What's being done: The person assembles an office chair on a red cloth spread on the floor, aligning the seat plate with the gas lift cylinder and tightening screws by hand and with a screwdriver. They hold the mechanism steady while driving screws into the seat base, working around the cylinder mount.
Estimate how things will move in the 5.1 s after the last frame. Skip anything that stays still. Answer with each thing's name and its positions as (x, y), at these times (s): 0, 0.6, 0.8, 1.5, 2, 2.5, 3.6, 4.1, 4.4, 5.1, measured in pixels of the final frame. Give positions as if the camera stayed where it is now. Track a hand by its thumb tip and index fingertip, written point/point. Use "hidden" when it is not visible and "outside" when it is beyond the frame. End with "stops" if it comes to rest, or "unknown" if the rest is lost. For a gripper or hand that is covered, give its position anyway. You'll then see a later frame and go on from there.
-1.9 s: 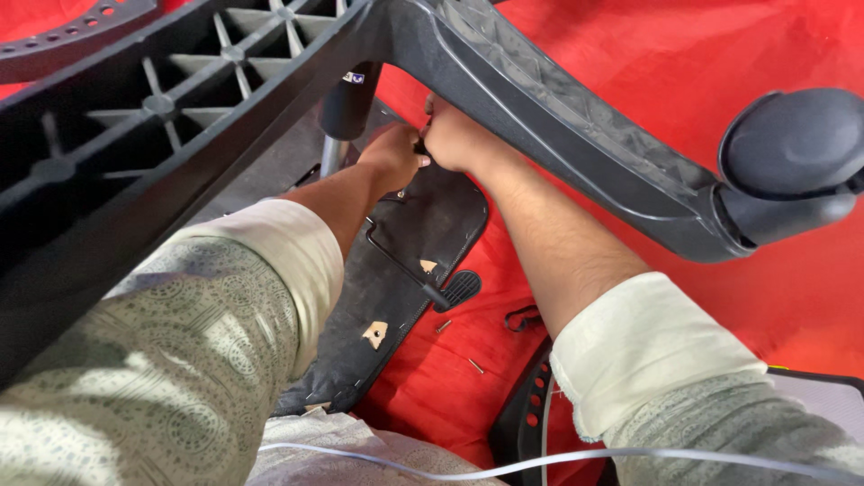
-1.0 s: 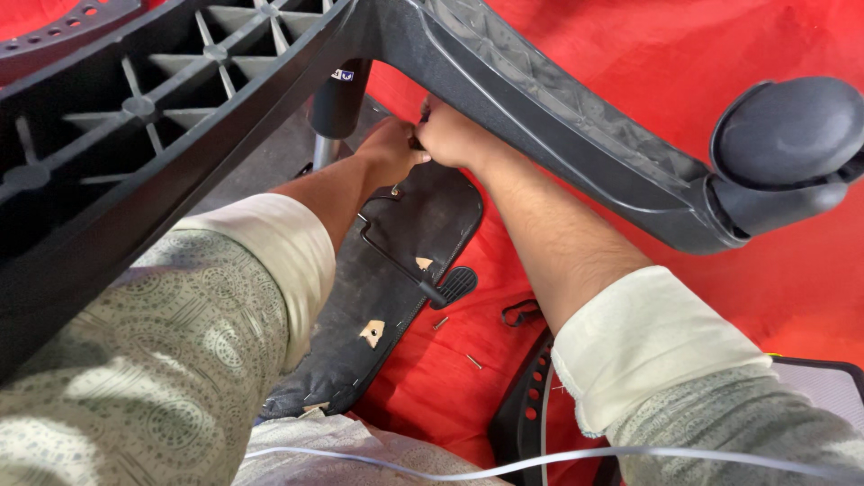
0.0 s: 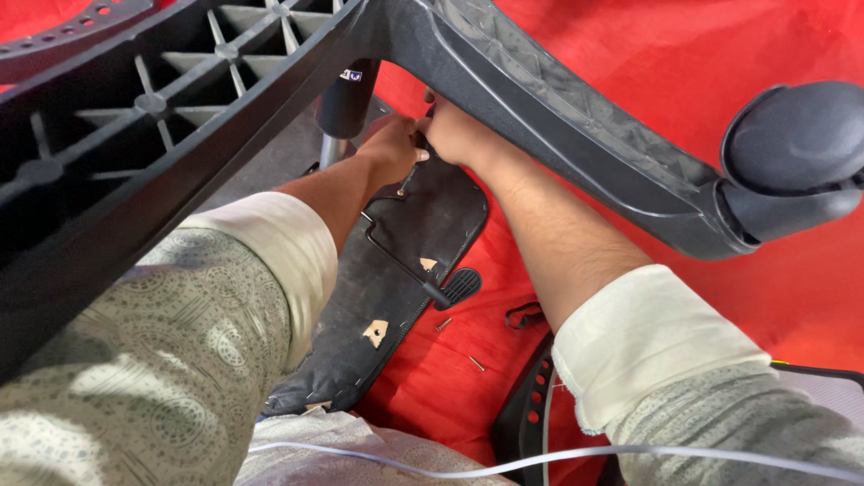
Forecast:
right hand: (415, 119)/(431, 99) (412, 125)/(429, 115) (422, 136)/(438, 128) (414, 128)/(431, 122) (410, 128)/(425, 121) (406, 127)/(422, 119) (420, 126)/(440, 133) (409, 124)/(426, 116) (408, 119)/(423, 77) (417, 132)/(433, 108)

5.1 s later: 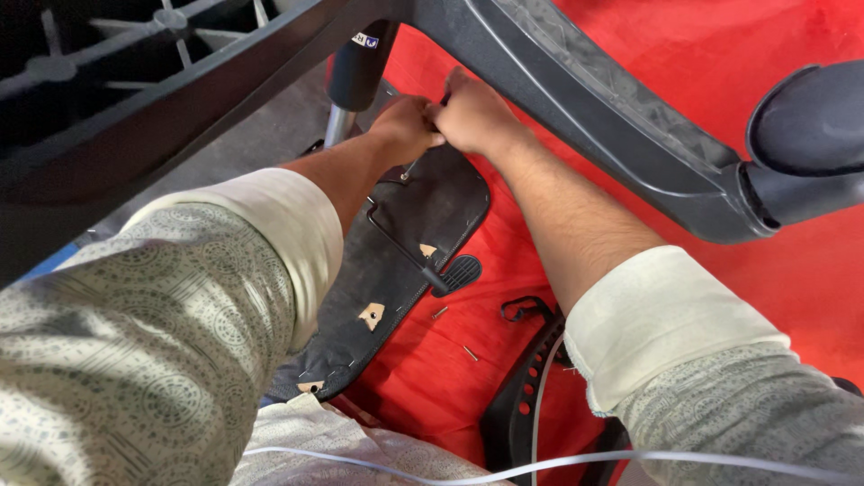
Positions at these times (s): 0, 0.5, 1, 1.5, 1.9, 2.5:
right hand: (436, 112)/(454, 89) (437, 107)/(456, 99) (440, 110)/(456, 101) (435, 108)/(454, 94) (439, 106)/(457, 100) (437, 121)/(451, 130)

